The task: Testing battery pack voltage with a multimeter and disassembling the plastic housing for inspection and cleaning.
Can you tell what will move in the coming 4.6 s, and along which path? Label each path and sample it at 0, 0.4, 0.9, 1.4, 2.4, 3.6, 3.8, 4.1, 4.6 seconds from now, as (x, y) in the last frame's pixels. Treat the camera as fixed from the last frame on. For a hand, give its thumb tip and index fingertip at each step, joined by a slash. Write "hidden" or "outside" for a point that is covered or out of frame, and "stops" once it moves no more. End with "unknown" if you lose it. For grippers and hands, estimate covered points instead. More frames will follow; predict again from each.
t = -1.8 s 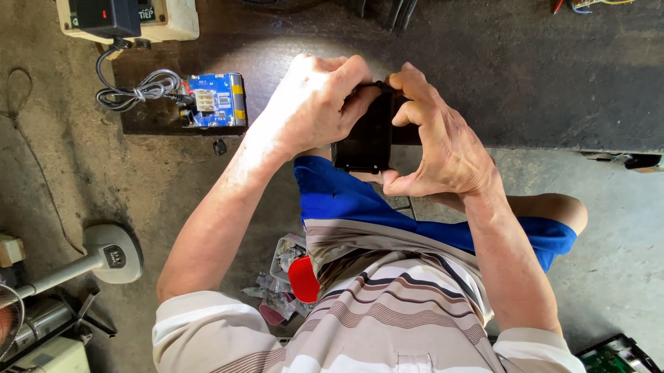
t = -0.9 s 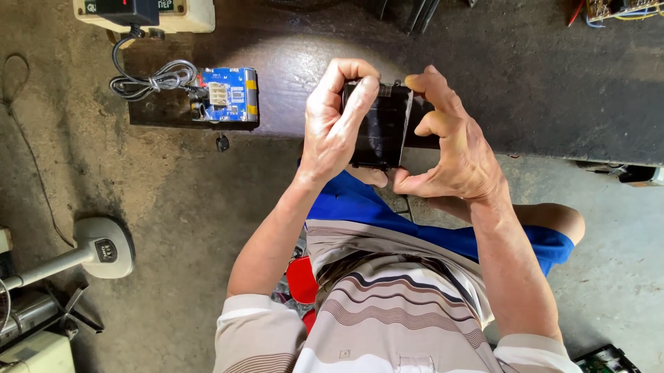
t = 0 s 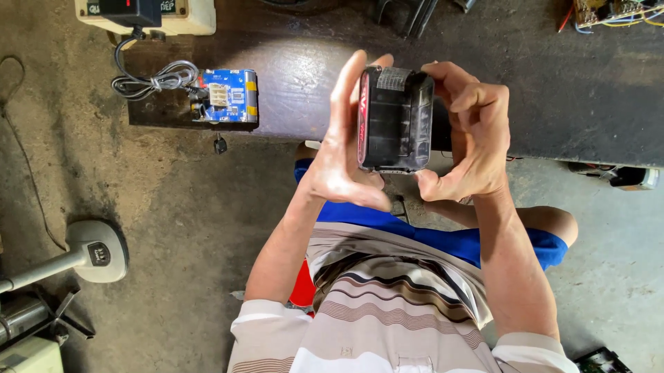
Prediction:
black plastic battery housing tub: (395, 120) (393, 121) (393, 125) (390, 128) (389, 124) (464, 105) (464, 104) (466, 103) (469, 100)
black slotted battery housing cover: (405, 15) (405, 15) (405, 15) (405, 15) (405, 15) (386, 87) (387, 85) (392, 86) (383, 101)
left hand: (385, 212)/(358, 57) (406, 184)/(370, 70) (416, 190)/(372, 73) (403, 182)/(360, 76) (407, 173)/(362, 75) (376, 125)/(341, 76) (377, 126)/(341, 79) (380, 125)/(338, 81) (379, 133)/(331, 94)
right hand: (417, 176)/(460, 114) (407, 183)/(442, 107) (406, 180)/(444, 113) (415, 178)/(437, 112) (416, 169)/(443, 110) (459, 152)/(516, 121) (459, 151)/(517, 120) (459, 146)/(518, 118) (468, 152)/(524, 117)

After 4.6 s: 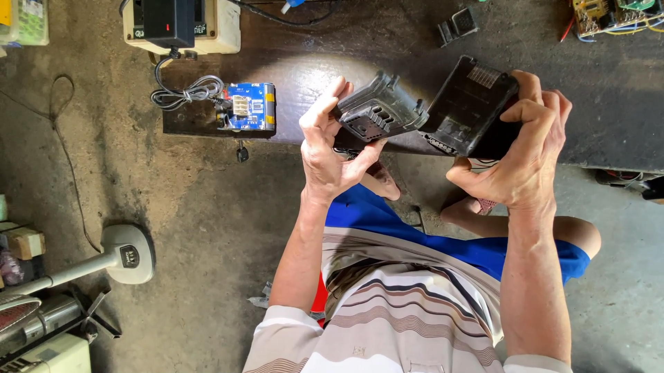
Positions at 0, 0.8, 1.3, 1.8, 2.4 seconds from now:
black plastic battery housing tub: (470, 108) (475, 105) (467, 91) (480, 93) (481, 87)
black slotted battery housing cover: (381, 108) (349, 174) (395, 211) (438, 198) (411, 101)
left hand: (382, 139)/(336, 103) (318, 202)/(385, 178) (391, 223)/(378, 182) (405, 212)/(397, 154) (387, 134)/(366, 80)
right hand: (468, 156)/(517, 122) (462, 141)/(514, 119) (462, 140)/(506, 81) (528, 140)/(543, 100) outside

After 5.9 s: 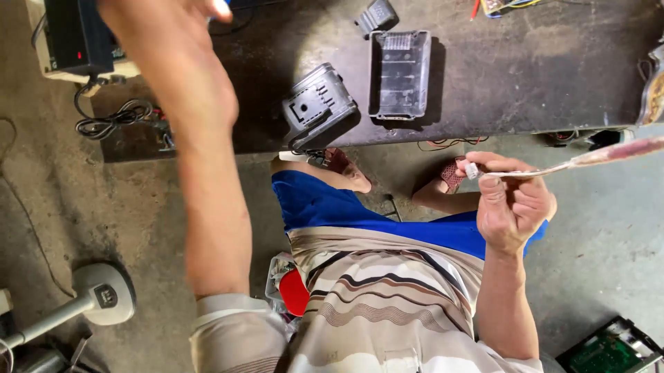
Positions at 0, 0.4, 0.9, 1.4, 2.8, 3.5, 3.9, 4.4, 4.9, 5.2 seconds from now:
black slotted battery housing cover: (320, 104) (325, 111) (319, 126) (316, 122) (304, 132) (323, 194) (364, 210) (364, 206) (372, 208) (372, 195)
worn pink and white toothbrush: (571, 164) (508, 163) (388, 153) (381, 157) (377, 154) (435, 261) (408, 258) (398, 250) (439, 226) (408, 239)
left hand: outside (343, 136)/(311, 82) (322, 164)/(305, 112) (321, 160)/(302, 112) (325, 165)/(298, 114) (295, 188)/(344, 180) (345, 204)/(359, 170) (347, 219)/(353, 175) (355, 230)/(368, 195) (352, 218)/(365, 185)
right hand: (488, 177)/(491, 170) (415, 167)/(427, 166) (325, 145)/(333, 140) (323, 149)/(332, 146) (322, 144)/(324, 138) (387, 222)/(392, 218) (369, 227)/(367, 231) (399, 220)/(389, 222) (378, 212)/(389, 209) (366, 222)/(377, 232)

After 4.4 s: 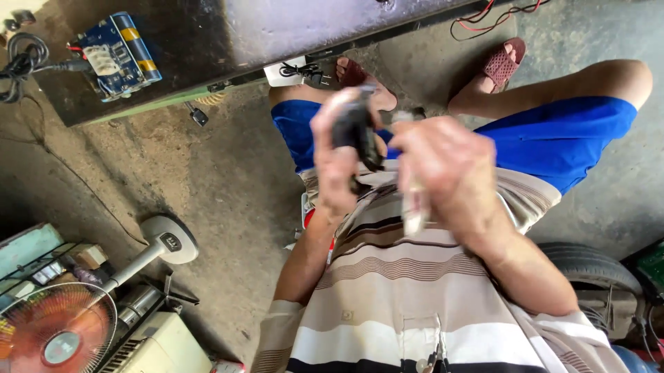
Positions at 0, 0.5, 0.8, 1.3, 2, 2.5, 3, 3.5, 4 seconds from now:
black slotted battery housing cover: (356, 135) (366, 137) (357, 118) (318, 114) (370, 109) (392, 130) (381, 135) (398, 113) (429, 120)
worn pink and white toothbrush: (413, 186) (469, 149) (425, 172) (491, 136) (466, 183) outside outside outside hidden
left hand: (338, 155)/(341, 90) (350, 168)/(363, 117) (340, 154)/(353, 103) (292, 156)/(309, 81) (344, 120)/(370, 53) (365, 127)/(396, 71) (348, 124)/(389, 84) (347, 95)/(421, 71) (442, 138)/(443, 81)
right hand: (414, 145)/(400, 149) (381, 139)/(397, 133) (367, 154)/(383, 166) (394, 144)/(416, 151) (392, 150)/(390, 142) outside unknown

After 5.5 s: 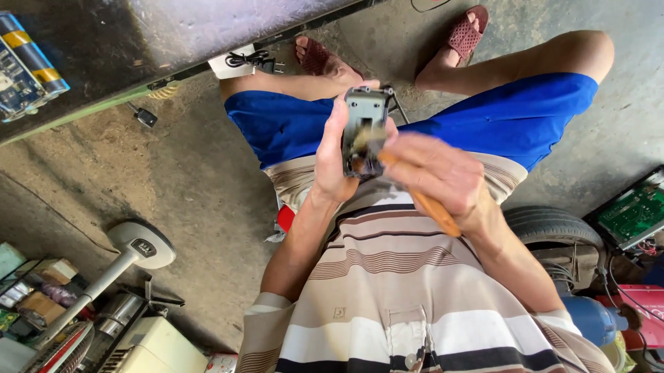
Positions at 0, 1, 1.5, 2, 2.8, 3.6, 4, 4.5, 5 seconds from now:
black slotted battery housing cover: (366, 131) (369, 143) (376, 122) (377, 127) (384, 149) (379, 131) (368, 139) (376, 122) (380, 145)
orange-handled paintbrush: (407, 181) (481, 114) (495, 137) (443, 167) (468, 141) (427, 141) (476, 99) (454, 145) (566, 98)
left hand: (342, 104)/(377, 84) (348, 117)/(370, 92) (348, 108)/(379, 78) (354, 117)/(385, 84) (384, 153)/(371, 115) (386, 146)/(358, 110) (375, 150)/(340, 106) (382, 158)/(344, 103) (376, 172)/(341, 124)
right hand: (403, 180)/(386, 172) (459, 102)/(459, 103) (443, 131)/(448, 133) (409, 161)/(413, 156) (434, 135)/(441, 129) (396, 147)/(399, 131) (448, 96)/(443, 96) (423, 132)/(436, 134) (549, 77)/(544, 91)

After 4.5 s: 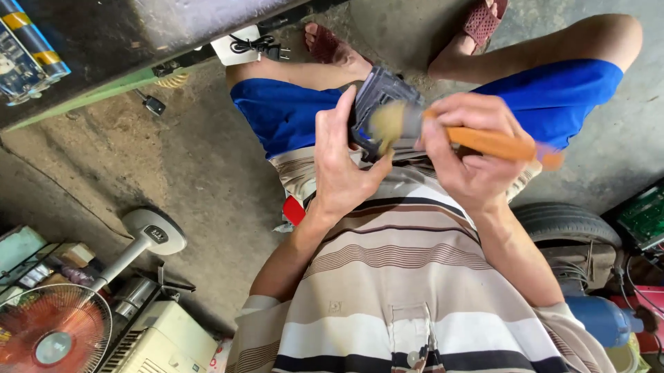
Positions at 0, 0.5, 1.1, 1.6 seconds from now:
black slotted battery housing cover: (382, 111) (384, 133) outside outside
orange-handled paintbrush: (462, 135) (587, 84) outside hidden
left hand: (388, 149)/(349, 90) (381, 163)/(343, 111) outside outside
right hand: (430, 120)/(443, 123) (569, 61)/(563, 77) outside unknown

